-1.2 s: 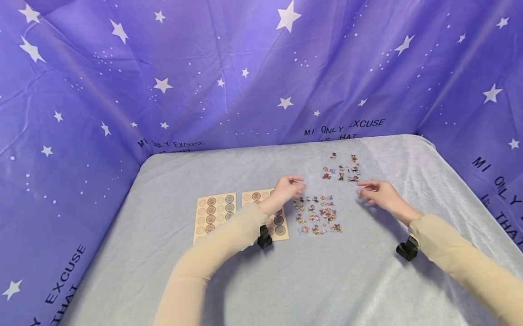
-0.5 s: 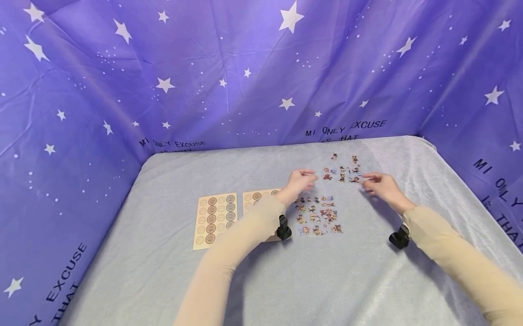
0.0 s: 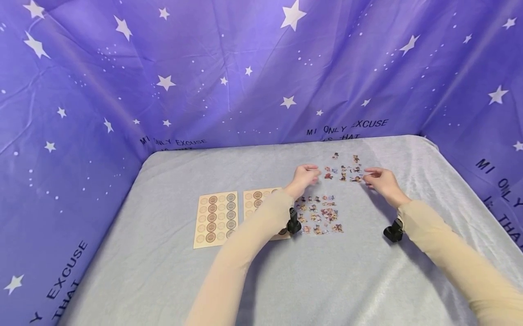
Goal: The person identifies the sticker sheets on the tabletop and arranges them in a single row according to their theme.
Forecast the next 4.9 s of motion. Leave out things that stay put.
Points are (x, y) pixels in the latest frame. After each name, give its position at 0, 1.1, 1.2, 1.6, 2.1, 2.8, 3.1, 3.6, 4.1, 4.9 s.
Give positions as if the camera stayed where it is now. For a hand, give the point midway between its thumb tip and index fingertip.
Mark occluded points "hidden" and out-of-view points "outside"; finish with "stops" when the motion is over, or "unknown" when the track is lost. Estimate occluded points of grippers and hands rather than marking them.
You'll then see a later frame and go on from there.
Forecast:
clear cartoon sticker sheet: (343, 168) (343, 168) (343, 168) (343, 168) (344, 170) (347, 172) (350, 174) (355, 180) (360, 189) (367, 204)
right hand: (370, 174) (369, 170) (369, 170) (370, 171) (370, 171) (372, 177) (377, 180) (386, 185) (392, 193) (399, 209)

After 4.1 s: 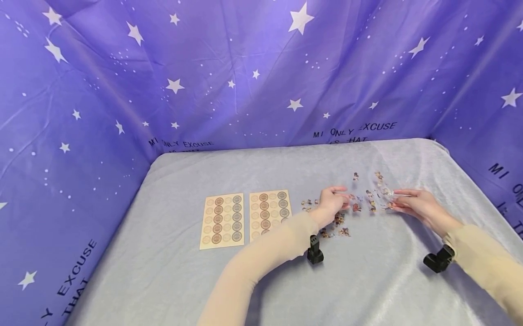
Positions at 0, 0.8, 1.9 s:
clear cartoon sticker sheet: (368, 192) (375, 207) hidden
left hand: (353, 197) (361, 212) unknown
right hand: (400, 197) (407, 213) unknown

